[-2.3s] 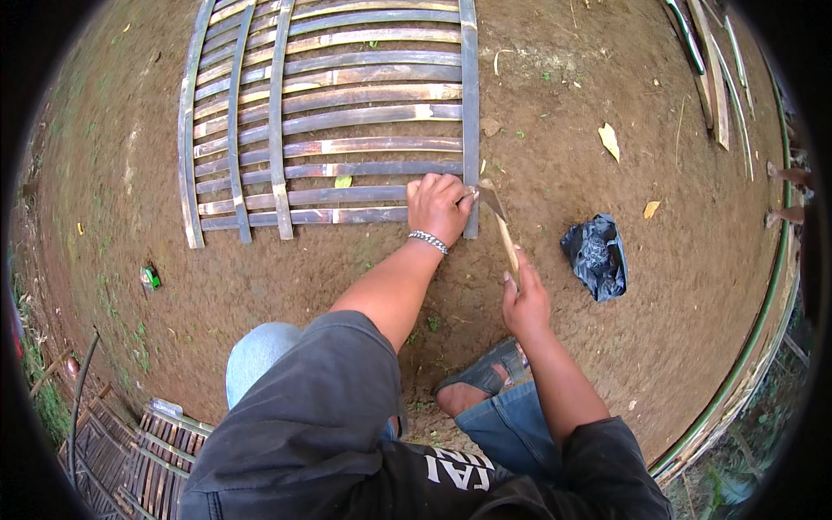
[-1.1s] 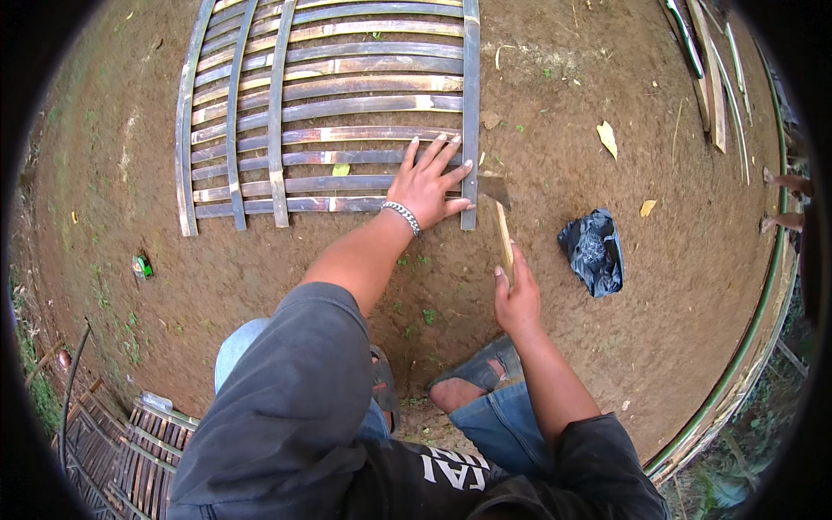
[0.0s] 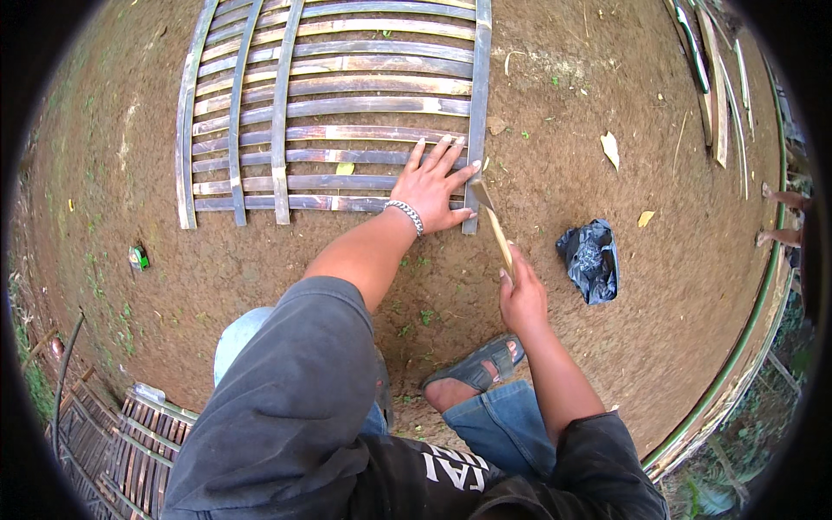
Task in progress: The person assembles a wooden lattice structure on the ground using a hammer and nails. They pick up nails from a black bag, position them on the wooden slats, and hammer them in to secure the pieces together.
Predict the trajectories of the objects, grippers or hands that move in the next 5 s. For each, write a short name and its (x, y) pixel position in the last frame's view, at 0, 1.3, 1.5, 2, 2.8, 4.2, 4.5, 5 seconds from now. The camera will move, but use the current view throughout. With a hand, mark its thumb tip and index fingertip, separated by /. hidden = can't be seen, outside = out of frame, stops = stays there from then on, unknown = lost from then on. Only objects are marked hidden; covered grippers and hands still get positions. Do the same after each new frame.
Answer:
wooden-handled hatchet: (495, 222) (503, 230) (506, 254) (489, 235) (485, 232) (505, 213) (506, 212) (525, 223)
right hand: (506, 275)/(517, 244) (511, 273)/(518, 244) (512, 276)/(518, 248) (524, 270)/(511, 239) (533, 256)/(518, 222) (518, 263)/(524, 232) (518, 259)/(524, 231) (523, 265)/(532, 238)

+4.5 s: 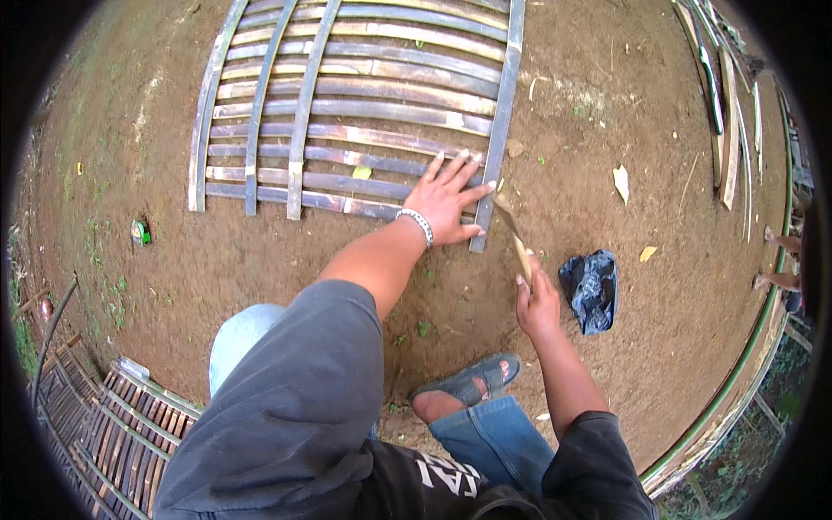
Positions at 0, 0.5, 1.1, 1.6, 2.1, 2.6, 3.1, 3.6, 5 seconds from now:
wooden-handled hatchet: (515, 234) (532, 247) (496, 261) (490, 262) (483, 257) (474, 285) (473, 257) (478, 258) (488, 263)
small metal nail: hidden hidden hidden hidden hidden hidden hidden (618, 323) (488, 189)
right hand: (521, 281)/(530, 254) (525, 288)/(537, 262) (488, 302)/(503, 280) (484, 307)/(498, 287) (478, 303)/(494, 280) (469, 302)/(479, 286) (455, 309)/(465, 285) (462, 306)/(476, 280) (482, 307)/(496, 285)

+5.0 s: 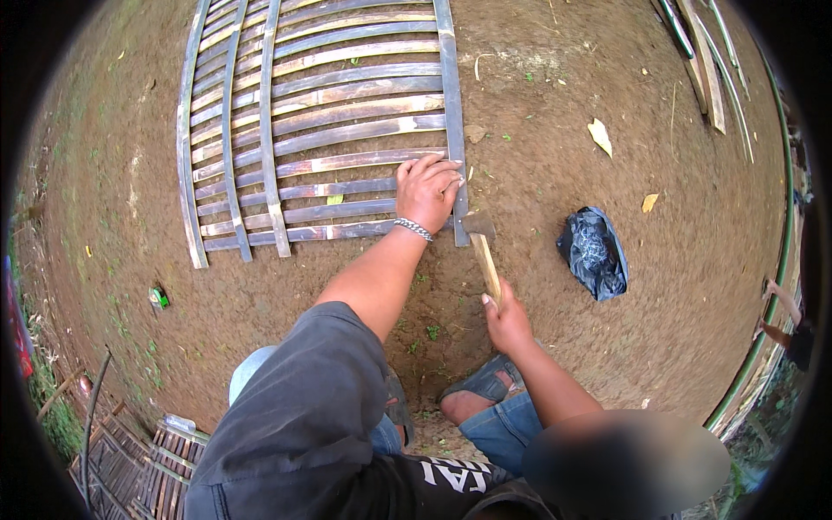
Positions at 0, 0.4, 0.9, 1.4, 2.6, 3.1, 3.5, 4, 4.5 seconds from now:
wooden-handled hatchet: (484, 253) (492, 215) (503, 215) (491, 209) (497, 186) (488, 189) (491, 199) (495, 209) (500, 209)
left hand: (458, 182)/(455, 180) (458, 182)/(457, 180) (457, 182)/(457, 181) (458, 183)/(456, 182) (448, 174)/(452, 120) (469, 114)/(464, 79) (472, 117)/(476, 84) (476, 116)/(479, 85) unknown
right hand: (487, 299)/(498, 274) (495, 263)/(506, 232) (501, 262)/(511, 230) (498, 261)/(508, 229) (456, 233)/(500, 210) (451, 236)/(492, 214) (464, 240)/(498, 218) (502, 263)/(510, 228) (509, 262)/(515, 226)

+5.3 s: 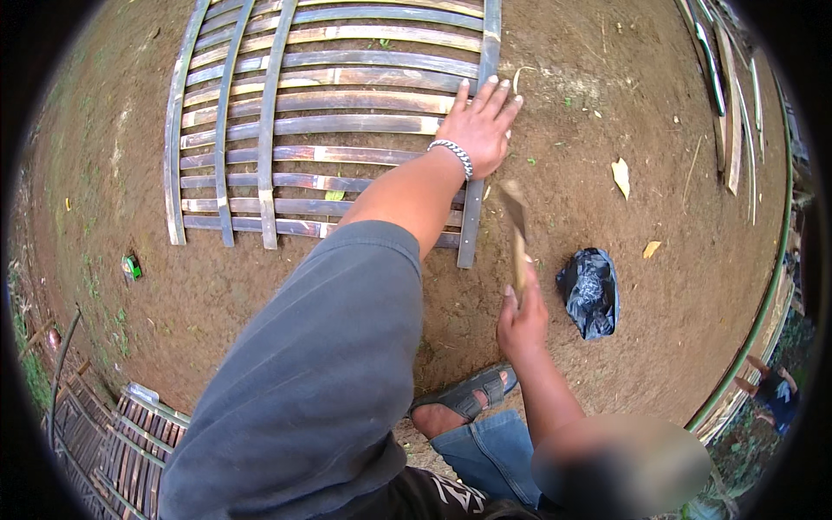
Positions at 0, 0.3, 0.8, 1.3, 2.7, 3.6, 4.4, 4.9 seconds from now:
wooden-handled hatchet: (517, 234) (499, 245) (518, 270) (518, 244) (540, 239) (553, 237) (579, 390) (553, 370)
left hand: (502, 127)/(515, 92) (505, 132)/(517, 98) (503, 128)/(514, 94) (506, 128)/(515, 94) (498, 99)/(494, 62) (491, 105)/(497, 74) (437, 193)/(441, 141) (431, 207)/(433, 158)
right hand: (509, 294)/(528, 261) (496, 293)/(512, 264) (492, 288)/(506, 258) (505, 295)/(521, 267) (499, 279)/(515, 269) (525, 282)/(546, 269) (518, 433)/(537, 416) (490, 421)/(510, 405)

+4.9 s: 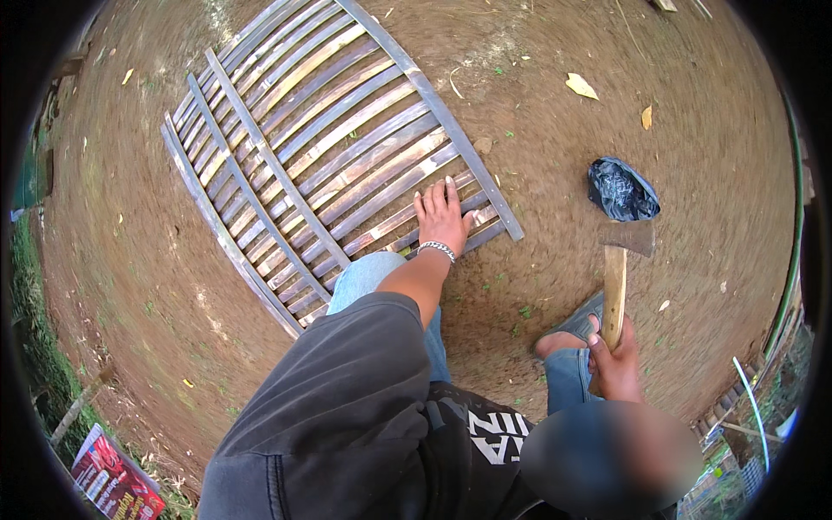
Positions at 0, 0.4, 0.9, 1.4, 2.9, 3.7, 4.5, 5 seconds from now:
wooden-handled hatchet: (616, 273) (616, 273) (603, 267) (596, 262) (520, 145) stops
left hand: (470, 213)/(446, 180) (474, 210)/(450, 180) (476, 208)/(454, 179) (477, 208)/(455, 180) (449, 189)/(442, 168) (452, 178)/(445, 162) (441, 158)/(433, 141) (436, 152)/(433, 137)
right hand: (591, 335)/(603, 316) (590, 336)/(601, 317) (580, 334)/(592, 311) (575, 326)/(586, 311) (489, 190)/(527, 175) (491, 190)/(531, 172) stops

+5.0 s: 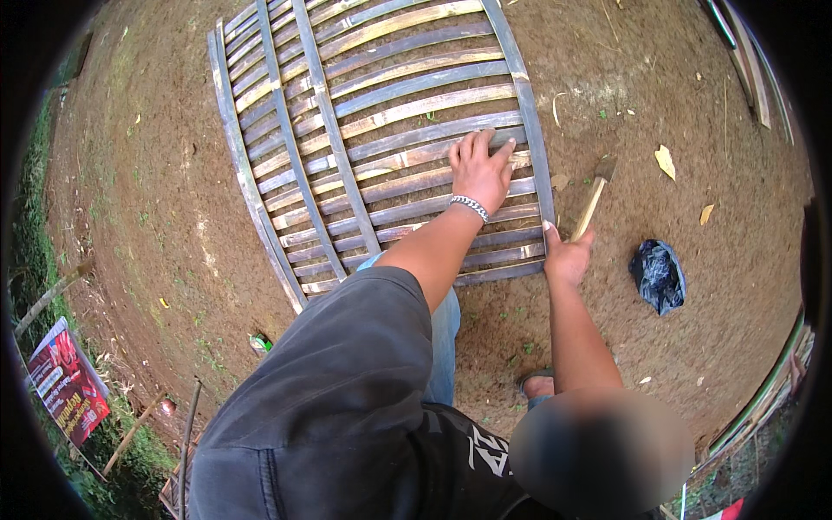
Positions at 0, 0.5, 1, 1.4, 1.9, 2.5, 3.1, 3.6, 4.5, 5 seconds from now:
wooden-handled hatchet: (594, 195) (593, 197) (593, 197) (594, 196) (593, 198) (593, 199) (592, 201) (586, 196) (670, 308) (679, 249)
left hand: (509, 167)/(511, 150) (508, 173)/(512, 161) (507, 172)/(511, 158) (489, 129)/(489, 117) (486, 129)/(489, 117) (487, 127)/(490, 115) (518, 158)/(521, 130) (557, 131)/(560, 99) (554, 122)/(559, 94) (525, 139)/(516, 104)

